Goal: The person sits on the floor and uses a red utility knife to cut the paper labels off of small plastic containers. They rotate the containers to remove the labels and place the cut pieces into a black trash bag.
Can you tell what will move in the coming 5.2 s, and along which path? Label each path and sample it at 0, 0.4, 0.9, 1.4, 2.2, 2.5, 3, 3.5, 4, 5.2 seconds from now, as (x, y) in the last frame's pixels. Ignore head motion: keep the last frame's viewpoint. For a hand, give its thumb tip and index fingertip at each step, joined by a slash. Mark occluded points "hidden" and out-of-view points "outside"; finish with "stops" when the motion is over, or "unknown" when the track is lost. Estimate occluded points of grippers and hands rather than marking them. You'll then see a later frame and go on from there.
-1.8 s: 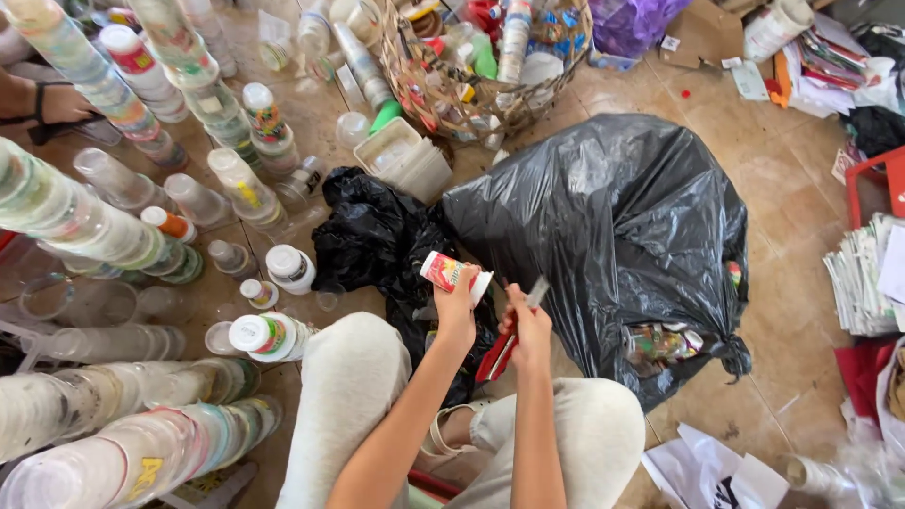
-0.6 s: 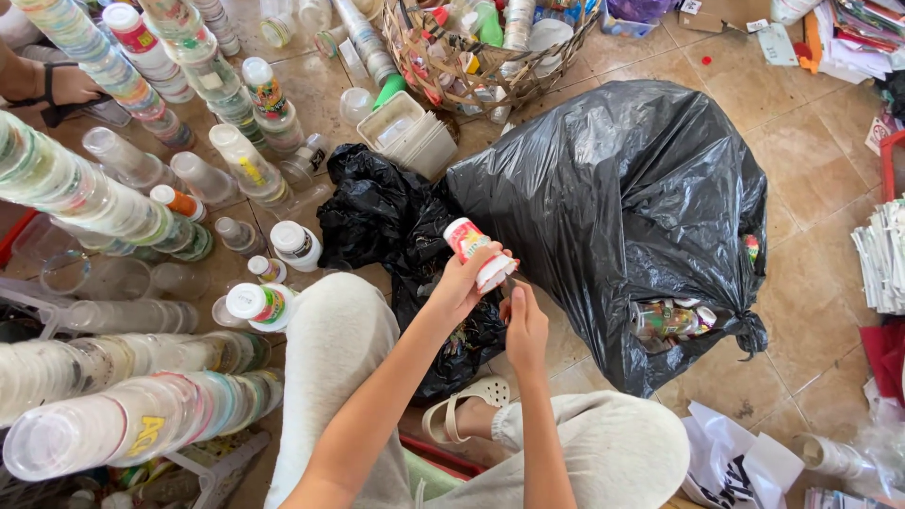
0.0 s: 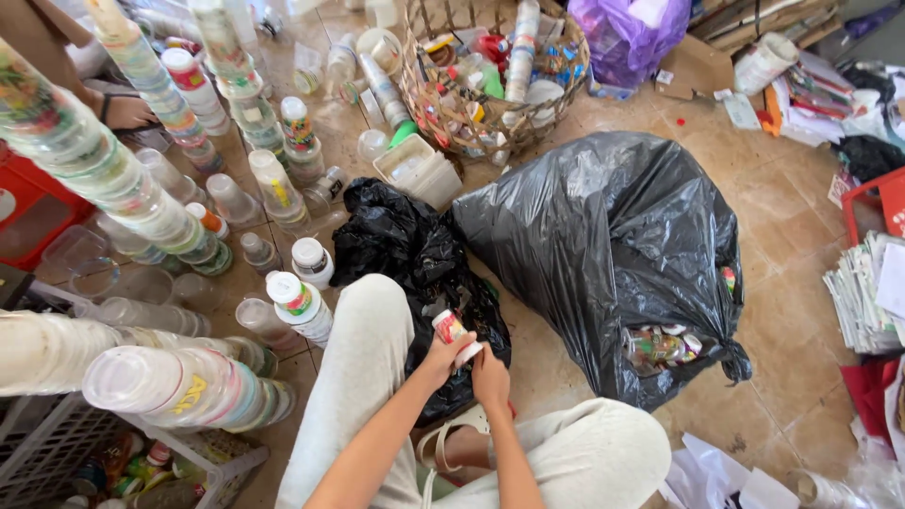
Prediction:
white plastic cup with red label: (455, 335) (466, 335) (465, 330) (457, 337) (436, 322) (437, 313) (455, 304) (444, 303) stops
red utility knife: (485, 362) (483, 369) (473, 391) (497, 377) (464, 359) (468, 350) (452, 369) (464, 347) (474, 345) (473, 344)
left hand: (477, 335)/(457, 328) (476, 332)/(466, 324) (467, 331)/(461, 324) (468, 344)/(454, 328) (444, 320)/(429, 319) (445, 310)/(431, 311) (462, 305)/(450, 298) (452, 300)/(443, 299) (448, 295)/(444, 302) (460, 303)/(443, 291)
right hand: (478, 351)/(476, 352) (481, 351)/(475, 355) (483, 348)/(469, 355) (535, 344)/(511, 343) (478, 340)/(477, 334) (490, 334)/(472, 332) (446, 344)/(444, 353) (466, 336)/(454, 337) (469, 342)/(473, 336) (473, 345)/(471, 335)

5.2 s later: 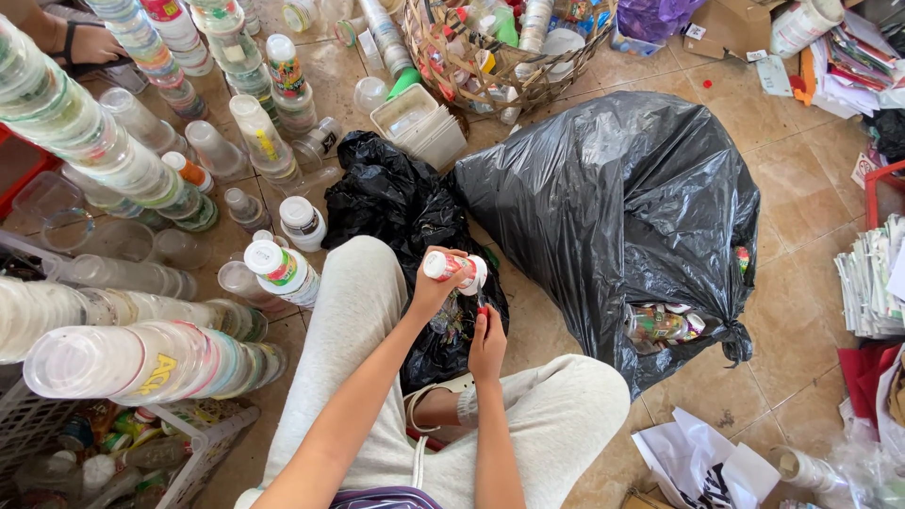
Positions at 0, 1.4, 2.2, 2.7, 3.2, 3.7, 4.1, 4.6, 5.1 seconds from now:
white plastic cup with red label: (454, 269) (460, 283) (465, 285) (463, 284) (458, 287) (449, 281) (451, 281) (454, 280) (355, 272)
left hand: (475, 271)/(457, 256) (473, 279)/(464, 274) (480, 286)/(471, 278) (477, 285)/(467, 272) (475, 289)/(460, 272) (465, 276)/(445, 263) (469, 280)/(451, 266) (474, 286)/(458, 267) (386, 274)/(361, 245)
right hand: (484, 315)/(482, 305) (478, 310)/(486, 305) (482, 309)/(486, 307) (484, 309)/(482, 307) (490, 317)/(483, 315) (481, 313)/(475, 308) (473, 300)/(477, 301) (477, 296)/(490, 290) (465, 302)/(468, 287)

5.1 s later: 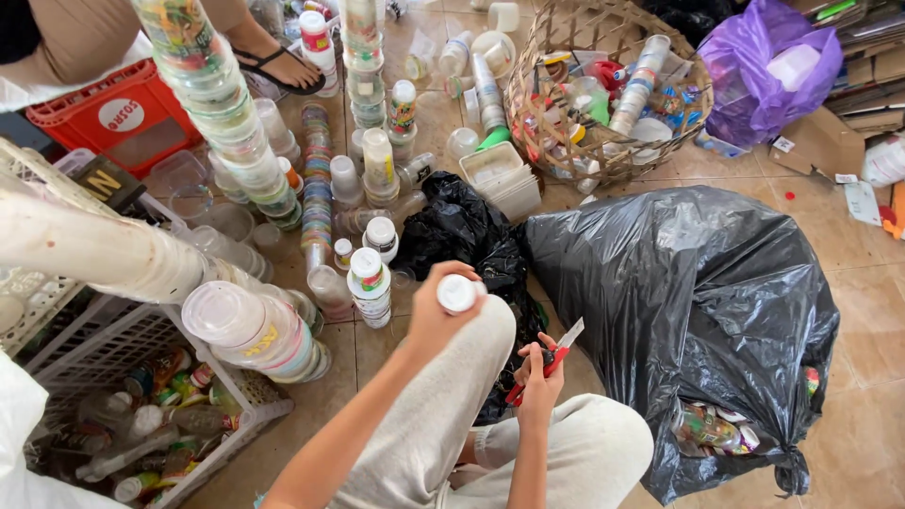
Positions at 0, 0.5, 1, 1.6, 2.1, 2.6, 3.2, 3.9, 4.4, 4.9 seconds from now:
white plastic cup with red label: (458, 294) (373, 258) (374, 265) (427, 270) stops
red utility knife: (547, 362) (512, 331) (505, 343) (558, 372) (620, 418) (573, 425) (571, 399) (569, 398) (580, 390) (567, 363)
large full black trash bag: (689, 322) (689, 322) (689, 322) (689, 322) (689, 322) (689, 322) (689, 322) (689, 322) (686, 312) (689, 304)
left hand: (480, 303)/(467, 272) (395, 262)/(379, 239) (401, 272)/(379, 250) (452, 347)/(415, 330) (609, 439)/(609, 415) (560, 443)/(570, 418) (557, 413)/(568, 393) (554, 412)/(564, 392) (564, 401)/(574, 385) (552, 377)/(559, 358)
right hand: (537, 348)/(541, 334) (498, 322)/(499, 311) (497, 329)/(495, 322) (555, 358)/(557, 350) (612, 408)/(602, 403) (646, 486)/(650, 475) (613, 439)/(609, 422) (625, 427)/(654, 433) (547, 419)/(553, 424) (579, 401)/(580, 379)

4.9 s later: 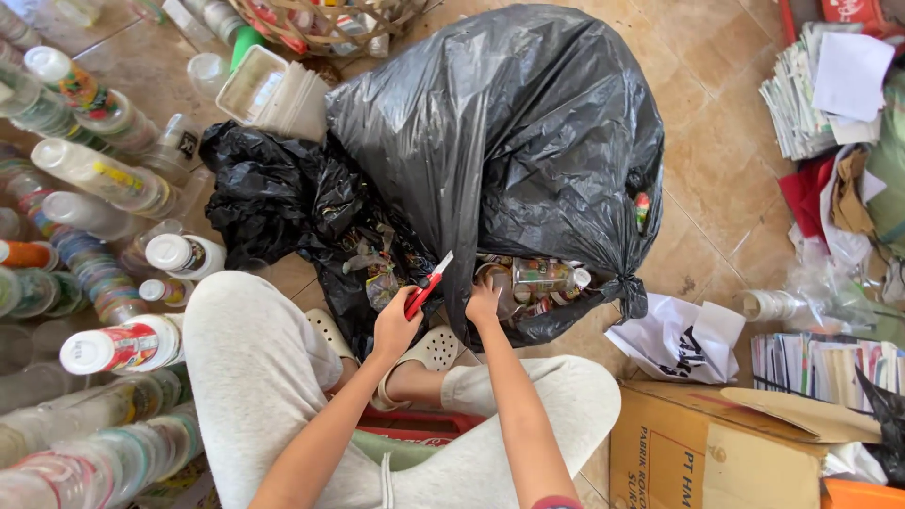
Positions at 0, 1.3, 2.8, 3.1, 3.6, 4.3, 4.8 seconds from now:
red utility knife: (426, 288) (387, 242) (416, 232) (426, 237) (474, 241) (439, 246) (484, 261)
large full black trash bag: (506, 156) (493, 179) stops
left hand: (419, 311)/(416, 288) (435, 297)/(397, 235) (424, 283)/(400, 246) (415, 280)/(397, 239) (408, 274)/(399, 226) (416, 282)/(408, 251) (407, 279)/(392, 242)
right hand: (474, 297)/(467, 276) (421, 281)/(423, 278) (399, 259)/(417, 228) (408, 244)/(420, 226) (490, 230)/(476, 224) (416, 259)/(421, 248) (476, 253)/(485, 248)

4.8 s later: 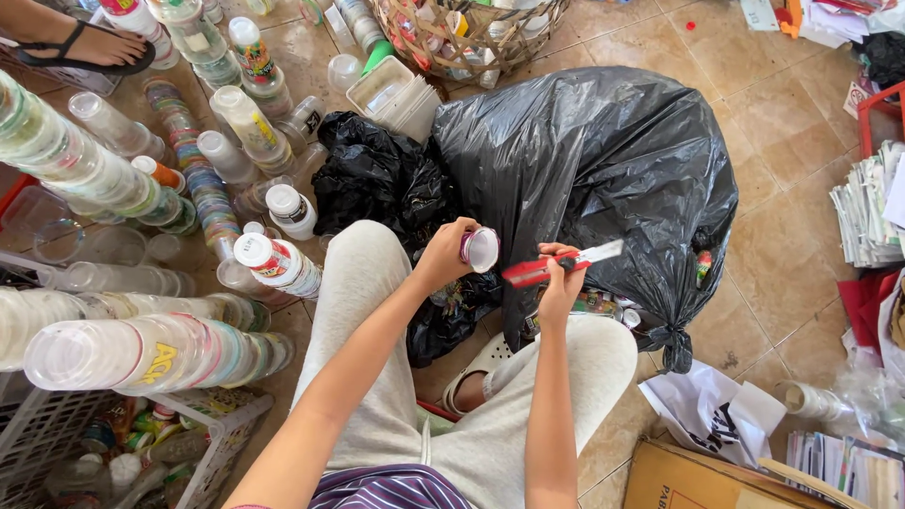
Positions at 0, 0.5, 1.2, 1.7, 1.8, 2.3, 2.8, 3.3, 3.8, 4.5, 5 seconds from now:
red utility knife: (557, 264) (506, 269) (530, 267) (527, 263) (523, 264) (528, 247) (559, 226) (540, 223) (540, 230) (479, 253) (473, 258)
white plastic cup with purple label: (478, 249) (472, 245) (483, 265) (484, 278) (482, 275) (486, 273) (510, 199) (485, 204) (481, 196) (415, 205) (409, 210)
left hand: (477, 268)/(475, 230) (481, 261)/(476, 221) (490, 288)/(491, 247) (485, 301)/(490, 261) (488, 302)/(489, 258) (491, 301)/(498, 254) (498, 171)/(497, 190) (506, 203)/(493, 204) (511, 212)/(493, 194) (431, 186)/(423, 188) (431, 191)/(414, 195)
right hand: (552, 256)/(561, 253) (498, 269)/(502, 260) (516, 261)/(514, 259) (495, 263)/(504, 262) (495, 259)/(502, 256) (496, 257)/(504, 252) (539, 209)/(545, 214) (506, 223)/(517, 225) (518, 206)/(524, 222) (468, 249)/(474, 250) (458, 259)/(472, 255)

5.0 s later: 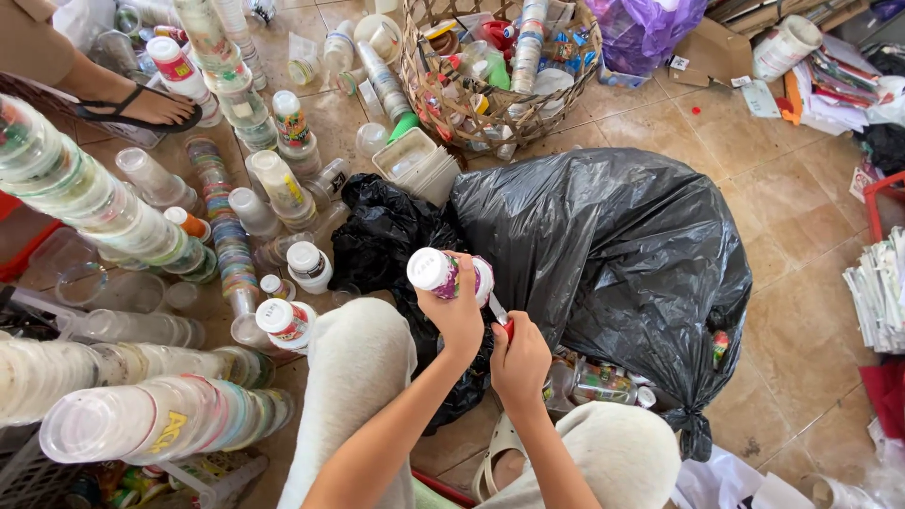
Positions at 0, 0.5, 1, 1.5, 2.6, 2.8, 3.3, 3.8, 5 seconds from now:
red utility knife: (506, 324) (514, 314) (539, 308) (525, 306) (513, 292) (518, 290) (535, 298) (535, 302) (538, 311)
white plastic cup with purple label: (450, 276) (465, 261) (486, 267) (481, 263) (465, 259) (466, 257) (490, 268) (487, 263) (512, 261)
left hand: (472, 259)/(455, 261) (487, 244)/(460, 244) (504, 253)/(490, 254) (499, 249)/(479, 246) (478, 239)/(459, 244) (478, 238)/(463, 245) (515, 259)/(486, 248) (505, 249)/(491, 249) (511, 246)/(497, 219)
right hand: (492, 325)/(504, 320) (505, 308)/(511, 316) (538, 303)/(537, 310) (519, 302)/(520, 305) (507, 289)/(510, 299) (516, 286)/(515, 297) (535, 295)/(527, 311) (539, 300)/(523, 323) (544, 318)/(536, 315)

